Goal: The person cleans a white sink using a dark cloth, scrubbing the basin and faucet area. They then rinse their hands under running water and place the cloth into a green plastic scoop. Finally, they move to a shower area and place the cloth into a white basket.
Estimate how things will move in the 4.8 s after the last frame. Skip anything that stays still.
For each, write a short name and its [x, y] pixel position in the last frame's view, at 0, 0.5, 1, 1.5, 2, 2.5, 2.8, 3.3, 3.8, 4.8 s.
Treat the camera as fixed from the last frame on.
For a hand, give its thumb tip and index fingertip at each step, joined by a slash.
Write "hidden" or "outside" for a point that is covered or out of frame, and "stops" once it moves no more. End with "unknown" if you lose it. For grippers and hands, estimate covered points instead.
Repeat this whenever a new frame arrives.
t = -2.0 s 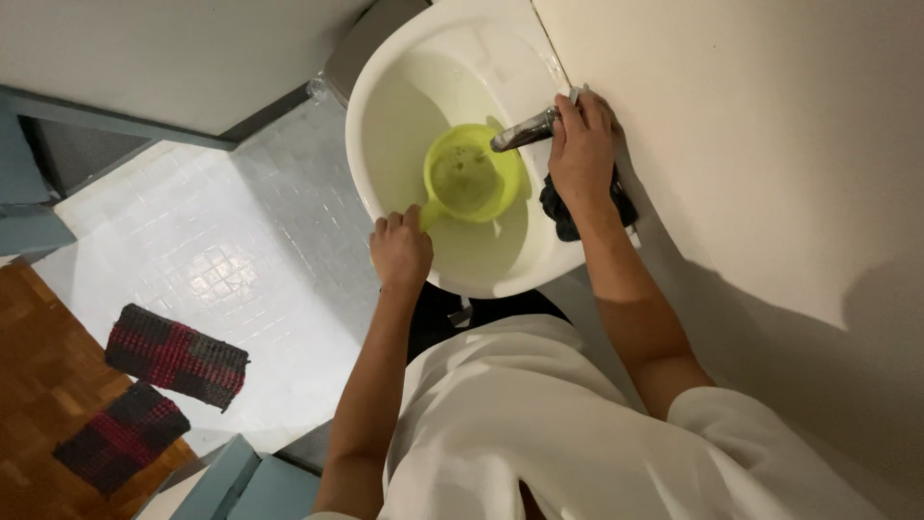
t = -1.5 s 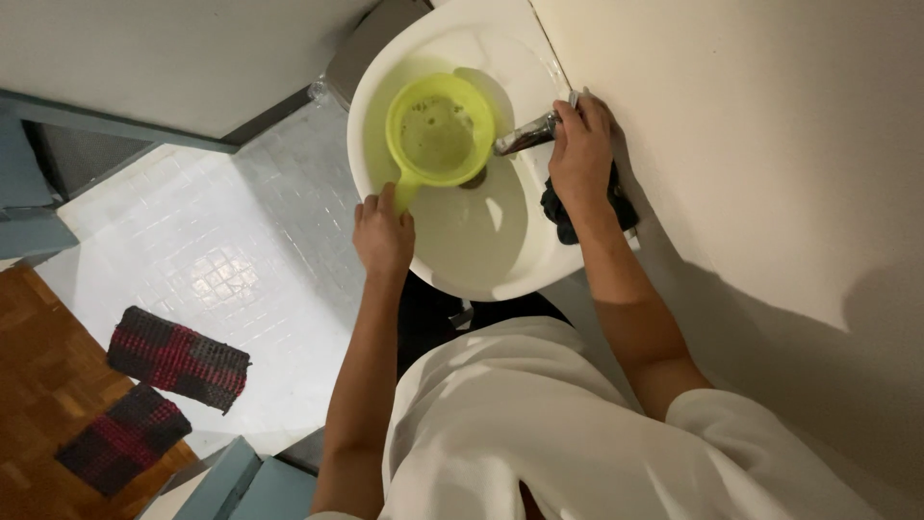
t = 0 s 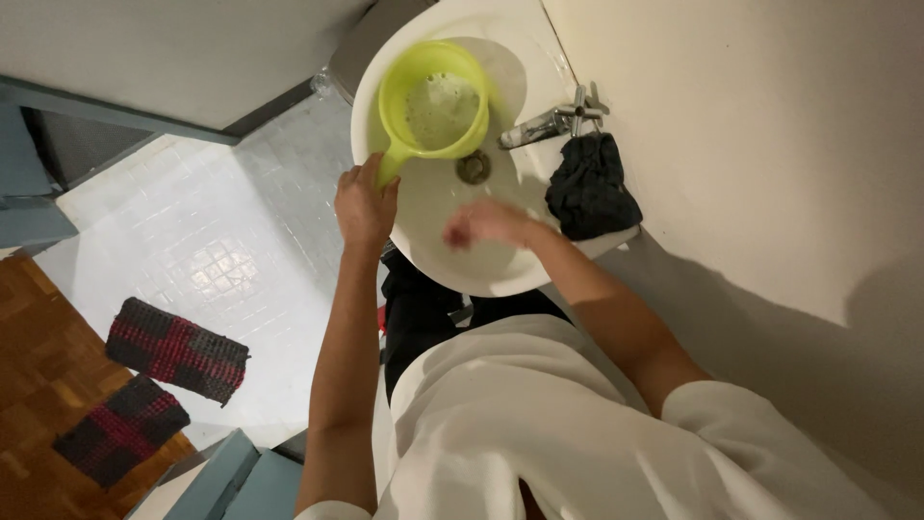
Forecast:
green plastic scoop: [433, 101] [440, 53] [510, 30] stops
left hand: [399, 184]/[381, 157] [393, 148]/[373, 114] [434, 102]/[429, 56] [421, 85]/[401, 47] [345, 210]/[336, 191] [362, 212]/[354, 190] [376, 207]/[369, 183] [373, 211]/[366, 184] [389, 224]/[366, 194] [384, 207]/[355, 176]
right hand: [454, 217]/[448, 238] [514, 144]/[503, 146] [508, 139]/[503, 128] [457, 173]/[472, 188] [509, 138]/[499, 133] [469, 145]/[458, 142] [505, 131]/[496, 129] [447, 196]/[442, 170] [501, 133]/[491, 130] [493, 126]/[482, 132]

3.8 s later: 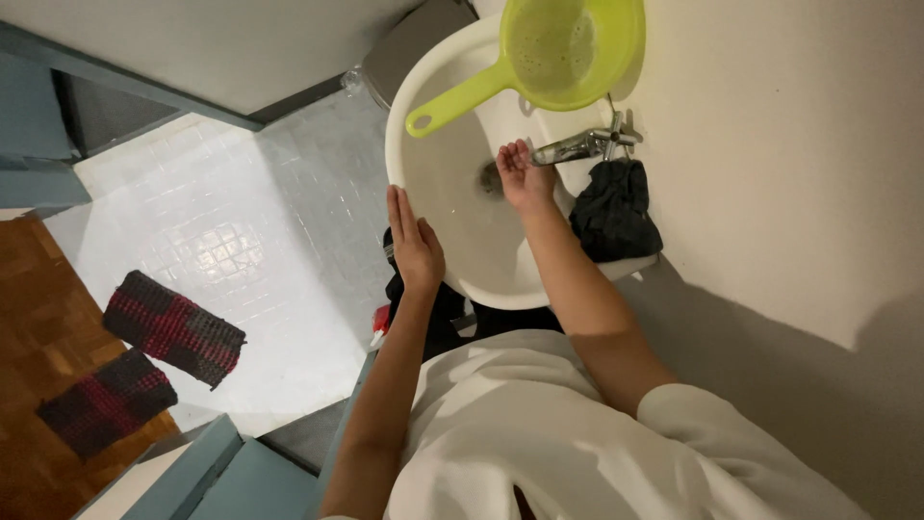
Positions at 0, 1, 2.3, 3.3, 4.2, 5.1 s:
left hand: [418, 222]/[401, 189] [414, 205]/[391, 171] [414, 194]/[392, 166] [415, 193]/[393, 164] [407, 206]/[397, 188] [486, 151]/[498, 151]
right hand: [531, 146]/[521, 142] [523, 138]/[512, 143] [442, 115]/[432, 117] [506, 93]/[496, 89] [432, 212]/[426, 211] [535, 149]/[534, 140]

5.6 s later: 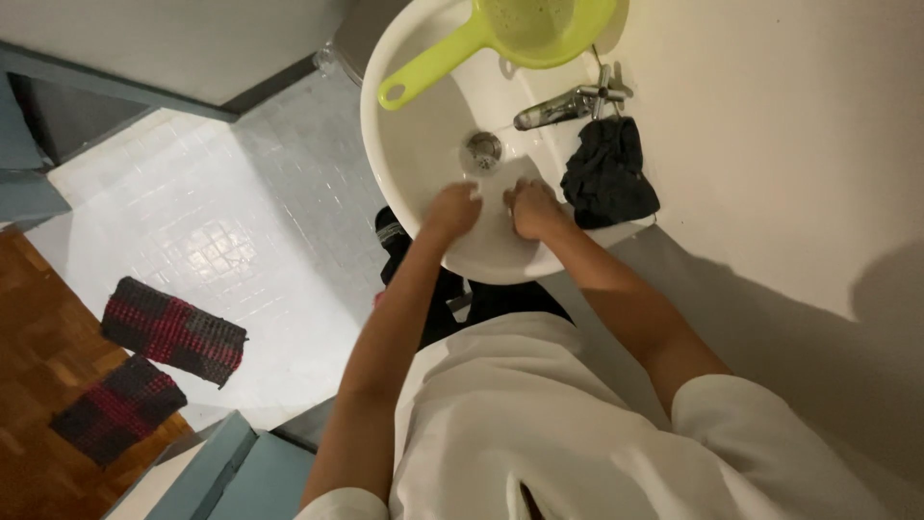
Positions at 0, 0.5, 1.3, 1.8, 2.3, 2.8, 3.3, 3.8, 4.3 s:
left hand: [478, 199]/[473, 187] [488, 221]/[481, 219] [485, 219]/[481, 209] [481, 209]/[479, 200] [442, 168]/[450, 162] [469, 243]/[459, 244] [464, 182]/[461, 181] [459, 190]/[465, 183] [462, 176]/[461, 173]
right hand: [505, 219]/[508, 200] [495, 179]/[484, 154] [483, 157]/[486, 150] [498, 134]/[492, 137] [481, 166]/[471, 183] [502, 236]/[513, 217] [518, 109]/[506, 109] [518, 256]/[520, 255] [507, 124]/[493, 128]

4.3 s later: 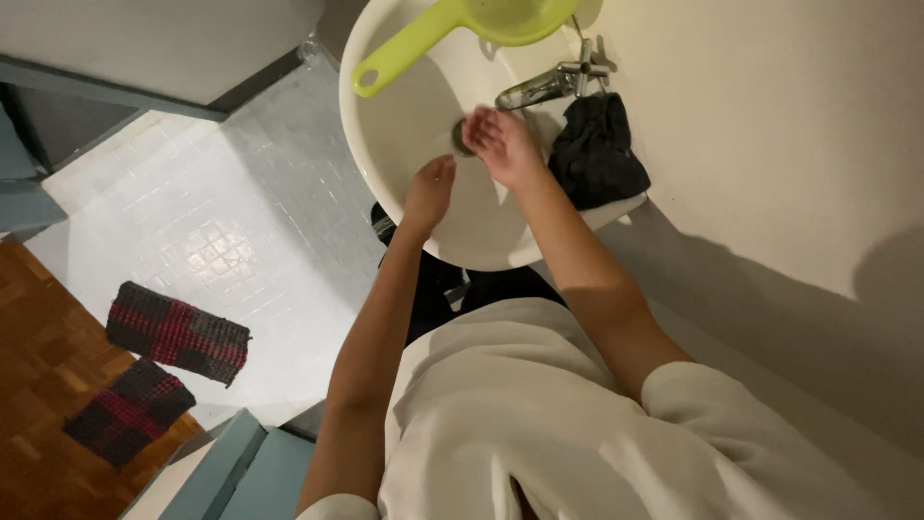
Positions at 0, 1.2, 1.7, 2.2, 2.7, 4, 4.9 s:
dark cloth: [596, 153] [548, 163] [413, 94] [444, 103] stops
left hand: [449, 159]/[450, 158] [465, 154]/[469, 149] [410, 145]/[398, 125] [459, 100]/[473, 94] [482, 108]/[498, 101] [513, 216]/[518, 196] [391, 206]/[361, 186]
right hand: [494, 105]/[480, 110] [532, 188]/[546, 143] [408, 113]/[426, 66] [502, 104]/[494, 90] [566, 106]/[547, 94] [539, 213]/[541, 204] [514, 112]/[506, 115]

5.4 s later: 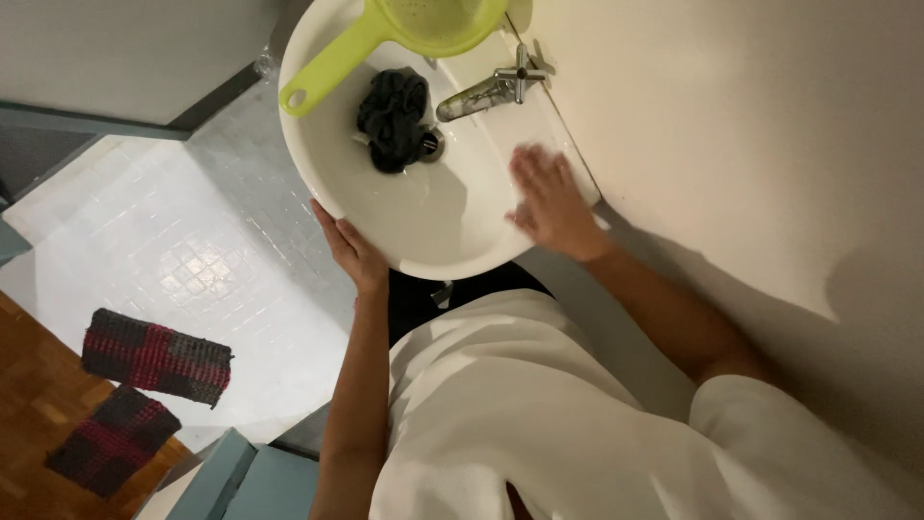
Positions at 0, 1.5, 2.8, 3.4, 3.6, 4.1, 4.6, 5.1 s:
right hand: [508, 214]/[511, 164] [521, 95]/[504, 111] [467, 139]/[460, 147] [468, 208]/[453, 213] [482, 257]/[476, 256] [506, 195]/[497, 173] [478, 130]/[466, 126] [458, 116]/[450, 101]

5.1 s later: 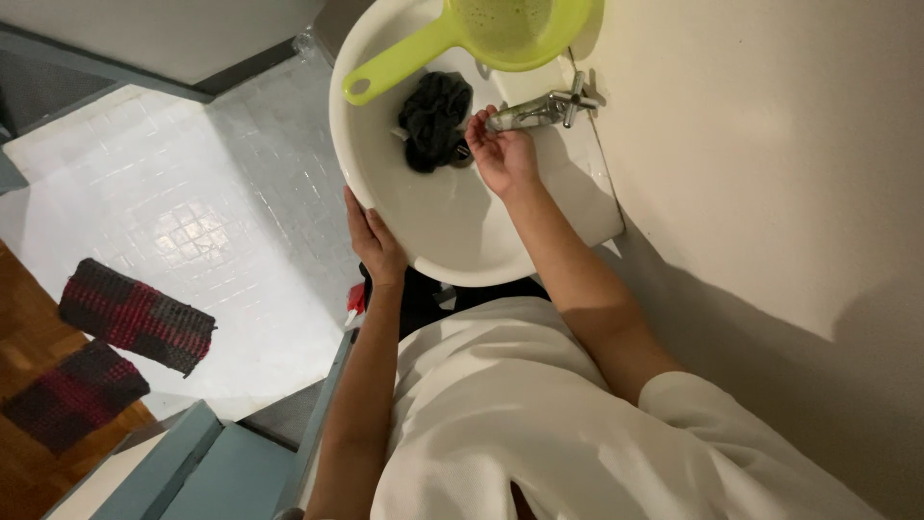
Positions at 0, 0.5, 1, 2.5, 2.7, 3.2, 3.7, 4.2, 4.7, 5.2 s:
left hand: [371, 213]/[345, 188] [371, 213]/[347, 189] [373, 212]/[347, 190] [372, 210]/[346, 186] [372, 211]/[346, 188] [372, 211]/[347, 186] [309, 249]/[293, 227] [148, 314]/[122, 298] [96, 410]/[72, 412] [136, 359]/[135, 380]
right hand: [495, 125]/[490, 109] [574, 167]/[568, 143] [530, 195]/[550, 148] [479, 235]/[474, 251] [515, 264]/[514, 249] [514, 256]/[528, 257] [416, 287]/[410, 267] [236, 288]/[214, 256] [53, 325]/[41, 301] outside

